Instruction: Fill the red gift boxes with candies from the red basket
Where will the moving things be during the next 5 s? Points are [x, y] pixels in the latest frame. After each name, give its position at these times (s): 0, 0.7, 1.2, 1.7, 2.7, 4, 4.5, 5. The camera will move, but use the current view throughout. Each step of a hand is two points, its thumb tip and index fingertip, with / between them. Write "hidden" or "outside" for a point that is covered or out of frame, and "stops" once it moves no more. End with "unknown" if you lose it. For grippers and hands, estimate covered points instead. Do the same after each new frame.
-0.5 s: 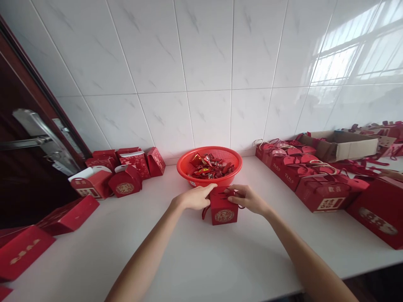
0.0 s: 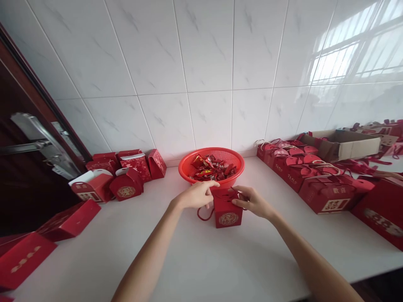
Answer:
red gift box with cord handles: [227, 209] [233, 211] [239, 209] [289, 226] [356, 221] [361, 221] stops
red gift box with round gold emblem: [126, 185] [126, 185] [126, 185] [126, 185] [126, 185] [143, 182] [157, 185] [223, 209]
left hand: [212, 199]/[220, 186] [235, 191]/[238, 172] [239, 200]/[237, 181] [252, 214]/[251, 202] [216, 223]/[218, 220] [136, 183]/[133, 181] [154, 177]/[155, 178] [222, 221]/[225, 227]
right hand: [230, 200]/[227, 195] [230, 185]/[231, 185] [239, 186]/[237, 180] [305, 195]/[297, 191] [333, 177]/[331, 172] [227, 233]/[220, 238] [225, 227]/[220, 231] [235, 200]/[241, 208]

